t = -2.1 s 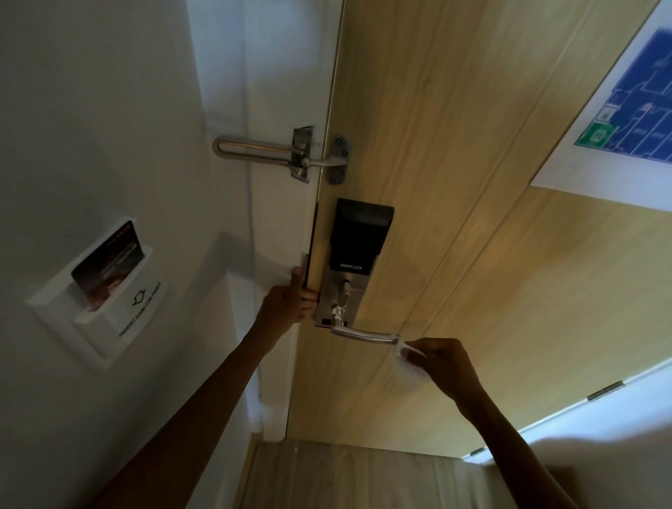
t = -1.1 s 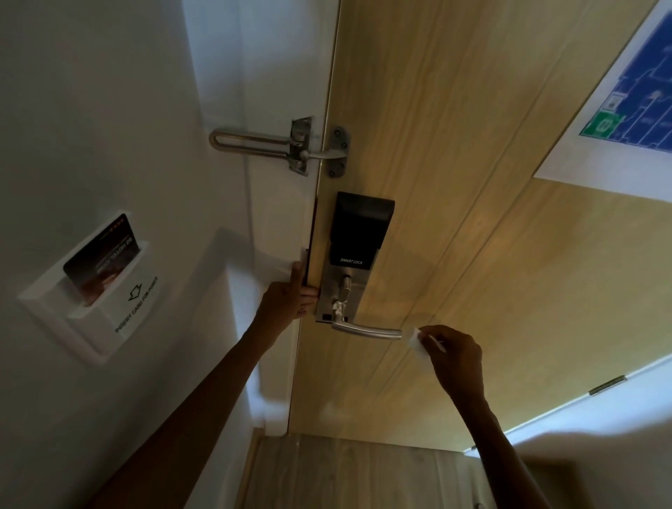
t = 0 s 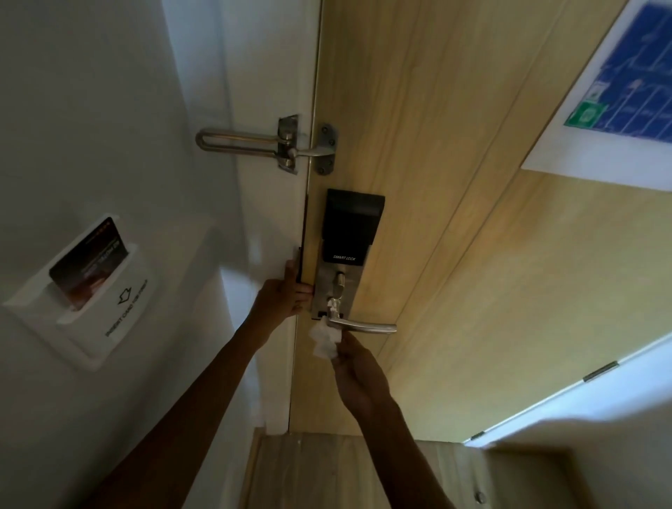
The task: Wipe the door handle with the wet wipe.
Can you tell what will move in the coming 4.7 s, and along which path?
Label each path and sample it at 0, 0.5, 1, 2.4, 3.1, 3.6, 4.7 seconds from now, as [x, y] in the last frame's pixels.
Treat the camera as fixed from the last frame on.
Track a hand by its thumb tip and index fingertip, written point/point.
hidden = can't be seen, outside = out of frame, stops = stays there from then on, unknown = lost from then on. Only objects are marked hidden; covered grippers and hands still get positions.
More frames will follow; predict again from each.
white wet wipe: hidden [387, 342] [412, 326] [341, 309] [332, 299] [330, 312] [353, 309]

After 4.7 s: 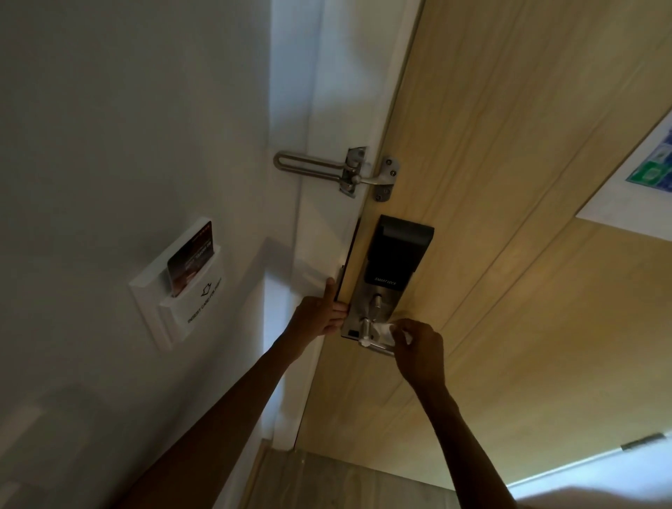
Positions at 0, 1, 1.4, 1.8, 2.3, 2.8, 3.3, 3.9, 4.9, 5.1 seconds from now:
white wet wipe: [385, 333] [376, 333] [391, 338] [406, 335] [380, 345] [372, 344] [358, 321] [349, 325] [369, 331] [367, 333]
left hand: [334, 279]/[352, 309] [337, 279]/[353, 313] [335, 279]/[354, 310] [349, 290]/[347, 320] [374, 343]/[375, 318] [368, 335]/[365, 329] [356, 314]/[339, 315] [345, 312]/[330, 324] [370, 344]/[365, 333] [370, 361]/[367, 352]
right hand: [395, 325]/[390, 325] [386, 333]/[378, 329] [405, 337]/[396, 333] [419, 335]/[413, 328] [390, 342]/[386, 332] [378, 341]/[374, 345] [407, 334]/[399, 324] [415, 344]/[413, 333] [417, 355]/[413, 346] [416, 356]/[412, 346]

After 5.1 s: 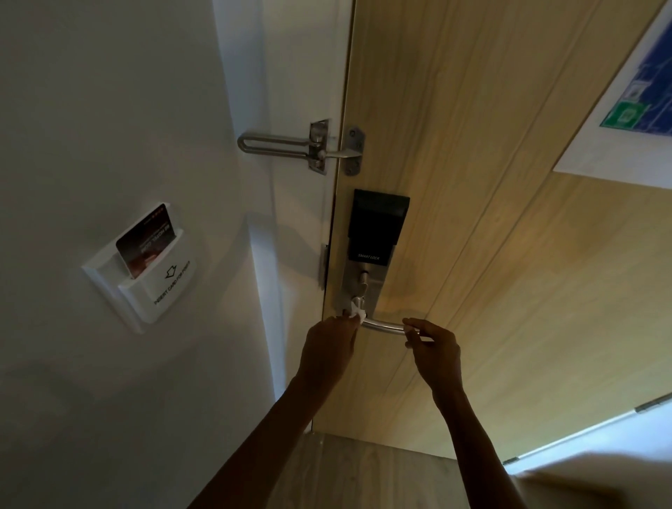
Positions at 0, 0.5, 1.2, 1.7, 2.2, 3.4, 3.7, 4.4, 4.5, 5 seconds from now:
white wet wipe: [357, 311] [333, 335] [350, 325] [352, 321] [351, 324] [360, 347] [356, 317] [367, 324] stops
left hand: [362, 337]/[358, 329] [334, 340]/[336, 337] [347, 338]/[353, 326] [353, 321]/[355, 327] [359, 324]/[356, 327] [349, 350]/[347, 344] [350, 327]/[345, 323] [361, 314]/[362, 319] [359, 316]/[361, 323] [365, 316]/[366, 324]
right hand: [408, 329]/[404, 320] [407, 329]/[404, 320] [407, 330]/[404, 319] [407, 330]/[403, 320] [408, 330]/[405, 319] [375, 343]/[372, 343] [368, 313]/[370, 317] [402, 310]/[403, 305] [411, 315]/[410, 311] [410, 331]/[409, 321]

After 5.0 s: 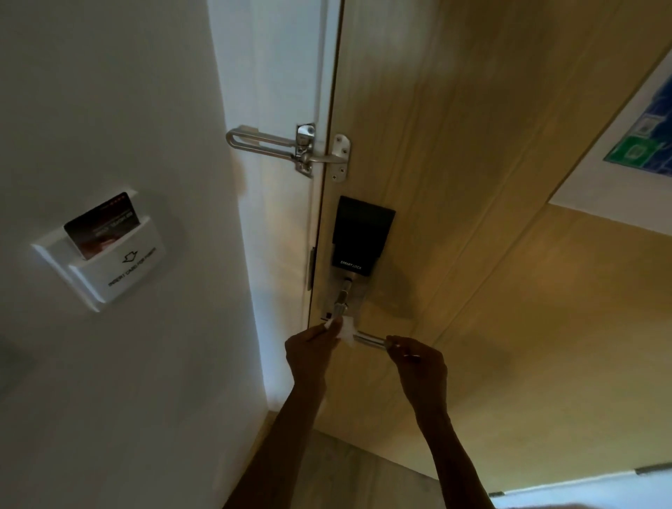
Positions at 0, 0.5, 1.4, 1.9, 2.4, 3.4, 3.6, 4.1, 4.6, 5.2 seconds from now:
white wet wipe: [344, 329] [362, 338] [362, 333] [354, 333] [395, 348] [356, 336] [357, 318] [378, 332] [348, 338] [397, 355]
left hand: [342, 324]/[341, 332] [361, 334]/[358, 342] [354, 346]/[356, 351] [315, 335]/[321, 346] [303, 295]/[312, 296] [306, 279]/[314, 286] [306, 283]/[314, 290] [308, 288]/[314, 297] [306, 284]/[315, 289] [314, 282]/[327, 298]
right hand: [387, 346]/[388, 336] [425, 355]/[416, 343] [372, 355]/[367, 331] [351, 353]/[359, 332] [390, 355]/[393, 349] [352, 330]/[357, 334] [350, 308]/[350, 319] [368, 327]/[368, 334] [352, 349]/[352, 332] [395, 363]/[398, 350]

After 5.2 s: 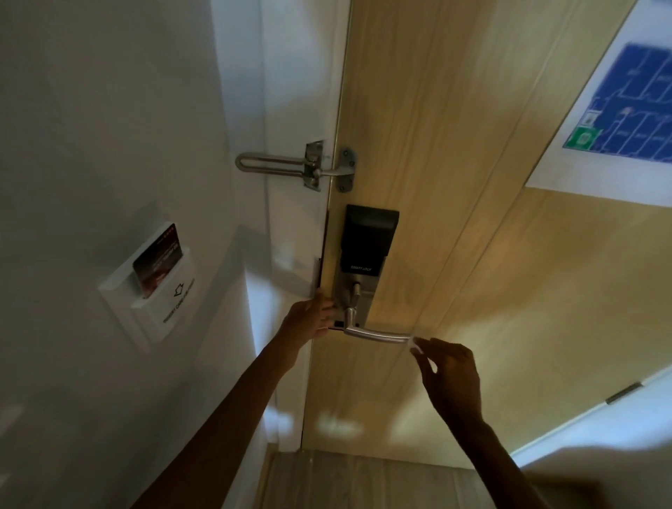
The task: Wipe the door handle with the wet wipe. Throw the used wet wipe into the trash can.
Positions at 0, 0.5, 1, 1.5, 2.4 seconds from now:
white wet wipe: [414, 343] [432, 345] [441, 370] outside outside
left hand: [325, 291]/[337, 305] [329, 291]/[335, 309] [328, 307]/[335, 328] [503, 440]/[510, 462] outside
right hand: [415, 352]/[413, 339] [436, 344]/[433, 350] [451, 369]/[443, 364] outside outside

